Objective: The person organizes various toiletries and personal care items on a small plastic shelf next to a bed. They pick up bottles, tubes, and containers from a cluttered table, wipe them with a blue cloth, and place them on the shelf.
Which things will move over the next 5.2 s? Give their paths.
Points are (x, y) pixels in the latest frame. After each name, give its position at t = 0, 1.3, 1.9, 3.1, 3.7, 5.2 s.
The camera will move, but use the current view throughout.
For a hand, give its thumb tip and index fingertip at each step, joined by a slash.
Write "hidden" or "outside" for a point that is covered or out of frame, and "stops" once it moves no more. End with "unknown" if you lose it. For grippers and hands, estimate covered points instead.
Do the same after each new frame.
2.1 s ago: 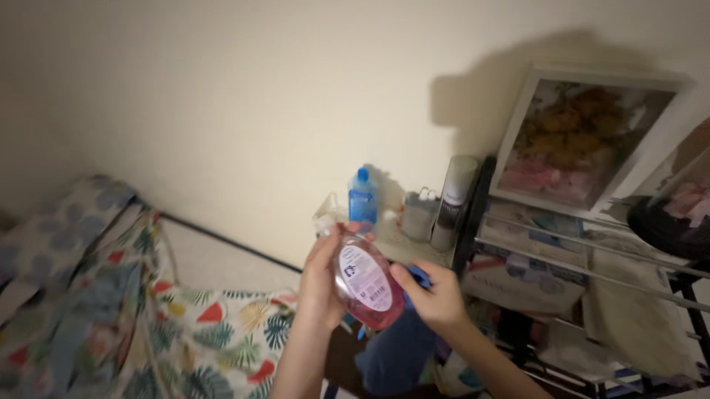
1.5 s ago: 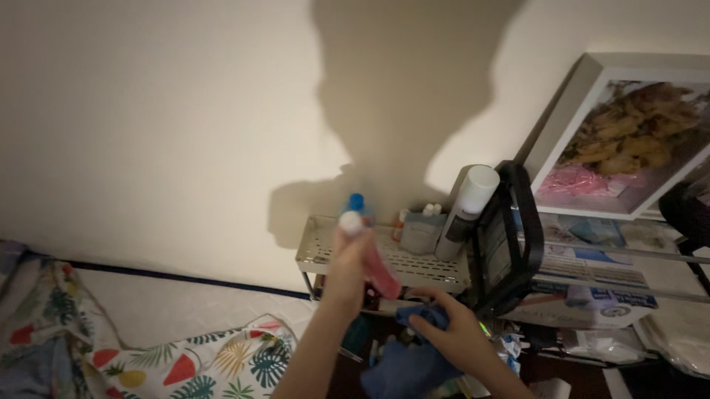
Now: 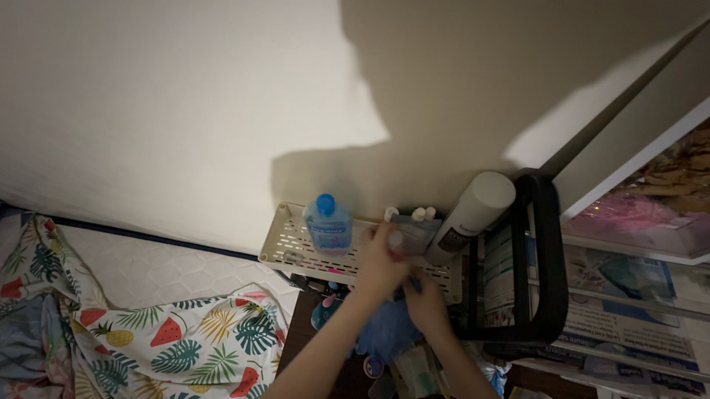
pink liquid bottle: (399, 248) (416, 240) stops
blue cloth: (390, 327) (386, 305) (390, 306) (377, 344) (308, 376) outside
left hand: (400, 257)/(395, 224) (403, 253)/(410, 219) (396, 255)/(395, 229) (350, 305)/(367, 311) (310, 348)/(309, 352) outside
right hand: (406, 278)/(407, 269) (411, 256)/(423, 249) (414, 257)/(425, 249) (410, 290)/(399, 301) outside/(375, 383) outside

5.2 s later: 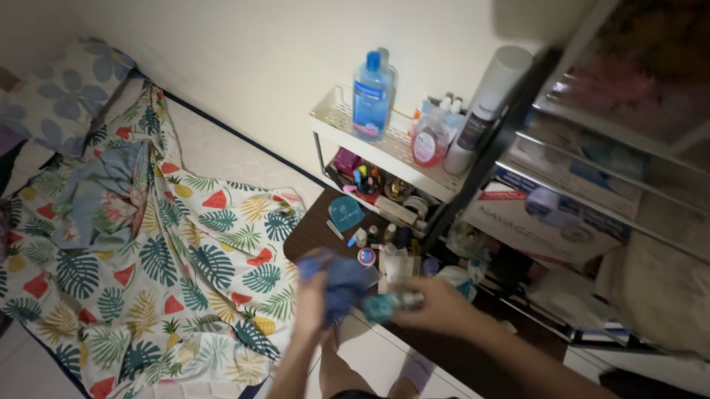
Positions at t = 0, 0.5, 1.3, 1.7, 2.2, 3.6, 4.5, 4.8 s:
blue cloth: (341, 283) (328, 205) (318, 137) (290, 135) (277, 187) (326, 135) (341, 131) (316, 110)
small teal bottle with white cap: (388, 305) (340, 154) (391, 108) (382, 126) (378, 118) stops
small pale yellow bottle: (389, 234) (389, 234) (389, 234) (389, 234) (389, 234) (345, 131) (350, 118) (352, 114)
left hand: (323, 272)/(326, 252) (341, 163)/(356, 174) (335, 132)/(335, 128) (307, 133)/(306, 132) (293, 187)/(292, 186) (338, 151)/(341, 127) (352, 86)/(373, 93) (337, 101)/(335, 101)
right hand: (396, 319)/(395, 291) (342, 161)/(356, 169) (406, 137)/(421, 126) (393, 141)/(412, 135) (352, 242)/(353, 224) (337, 120)/(342, 126) (355, 63)/(365, 81) (354, 93)/(362, 102)

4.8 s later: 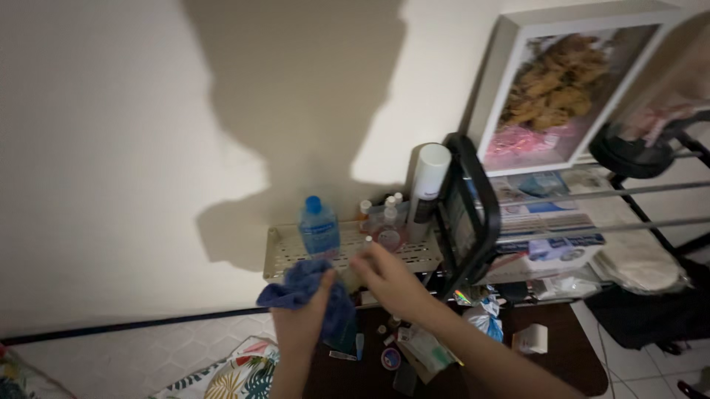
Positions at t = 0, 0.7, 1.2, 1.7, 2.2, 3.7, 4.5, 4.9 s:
blue cloth: (314, 294) (311, 308) (309, 318) (307, 317) (296, 358) (346, 348) (320, 334) (342, 353)
small pale yellow bottle: (354, 277) (432, 253) (424, 260) (407, 257) stops
slim yellow oil bottle with white cap: (394, 323) (394, 323) (394, 323) (394, 323) (386, 335) (350, 300) (346, 279) (343, 286)
left hand: (334, 276)/(321, 271) (334, 296)/(327, 287) (333, 310)/(326, 299) (329, 310)/(320, 301) (318, 351)/(308, 338) (349, 323)/(352, 308) (336, 314)/(327, 310) (354, 333)/(348, 320)
right hand: (352, 262)/(354, 261) (437, 252)/(432, 243) (423, 257)/(426, 250) (408, 263)/(405, 243) (388, 338)/(384, 328) (347, 287)/(347, 287) (341, 251)/(338, 264) (331, 260)/(332, 273)

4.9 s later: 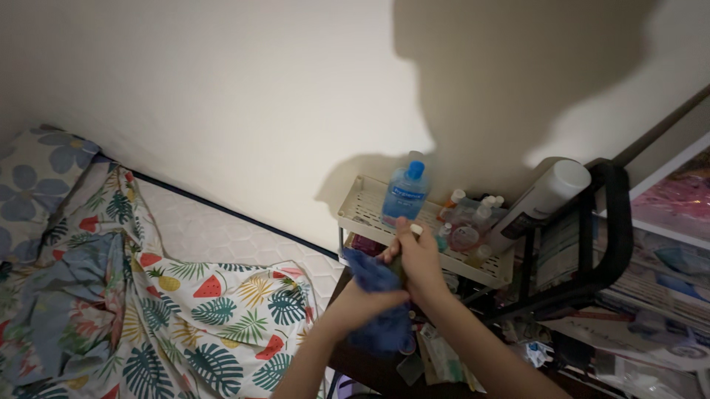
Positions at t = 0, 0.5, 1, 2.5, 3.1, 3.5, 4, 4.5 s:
blue cloth: (379, 301) (403, 273) (424, 257) (367, 271) (325, 313) (323, 302) (406, 289) (401, 260)
slim yellow oil bottle with white cap: (405, 246) (435, 255) (521, 241) (507, 250) stops
small clear glass bottle: hidden hidden hidden hidden hidden (396, 304) (407, 282) (423, 249)
left hand: (399, 291)/(395, 278) (429, 288)/(418, 261) (442, 269)/(430, 256) (388, 274)/(381, 262) (345, 317)/(337, 308) (346, 304)/(339, 295) (413, 252)/(424, 257) (434, 271)/(419, 251)
right hand: (404, 217)/(399, 229) (455, 239)/(456, 241) (533, 238)/(528, 234) (452, 301)/(453, 301) (403, 333)/(399, 312) (406, 296)/(408, 290) (418, 244)/(418, 247) (427, 242)/(423, 243)

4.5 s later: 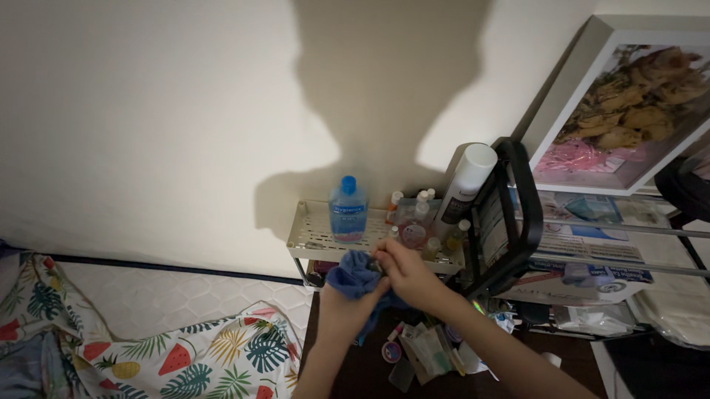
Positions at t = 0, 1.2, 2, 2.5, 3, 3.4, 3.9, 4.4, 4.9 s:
blue cloth: (357, 282) (377, 279) (323, 307) (332, 313) (328, 309) (326, 307) (323, 306) (320, 322) (309, 348)
small clear glass bottle: (377, 264) hidden (460, 247) hidden hidden hidden hidden (455, 257) (455, 257)
left hand: (390, 284)/(372, 268) (403, 282)/(381, 260) (351, 306)/(341, 291) (358, 312)/(348, 300) (353, 308)/(344, 287) (352, 306)/(343, 286) (350, 306)/(342, 288) (342, 323)/(332, 308) (333, 349)/(322, 338)
right hand: (377, 257)/(375, 259) (374, 236)/(384, 245) (468, 237)/(468, 229) (468, 239)/(467, 239) (463, 243)/(465, 241) (463, 244)/(467, 242) (458, 245)/(463, 242) (417, 320)/(419, 320) (418, 332)/(410, 318)

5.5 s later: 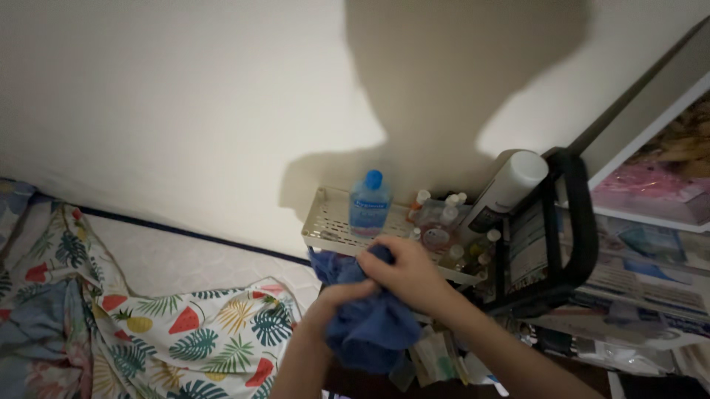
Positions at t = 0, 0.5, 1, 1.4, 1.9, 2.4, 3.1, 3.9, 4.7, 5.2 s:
blue cloth: (366, 316) (285, 289) (257, 367) outside (243, 370) (298, 306) (340, 290) (390, 276) (365, 277) (363, 275)
dark bottle with round navy cap: (377, 258) (318, 242) (238, 301) (214, 360) (233, 321) (308, 267) (361, 263) hidden (486, 237) (445, 242)
left hand: (370, 287)/(385, 282) (299, 259)/(292, 260) (238, 330)/(264, 320) (196, 372)/(237, 357) (200, 354)/(238, 334) (314, 287)/(306, 306) (347, 252)/(355, 259) (432, 275)/(415, 255) (390, 266)/(385, 258) (387, 266)/(384, 264)
right hand: (364, 259)/(366, 262) (301, 238)/(315, 245) (211, 309)/(230, 312) (197, 368)/(184, 370) (208, 329)/(222, 333) (297, 267)/(283, 276) (370, 261)/(360, 258) (419, 268)/(391, 271) (474, 248)/(489, 217) (446, 259)/(445, 232)

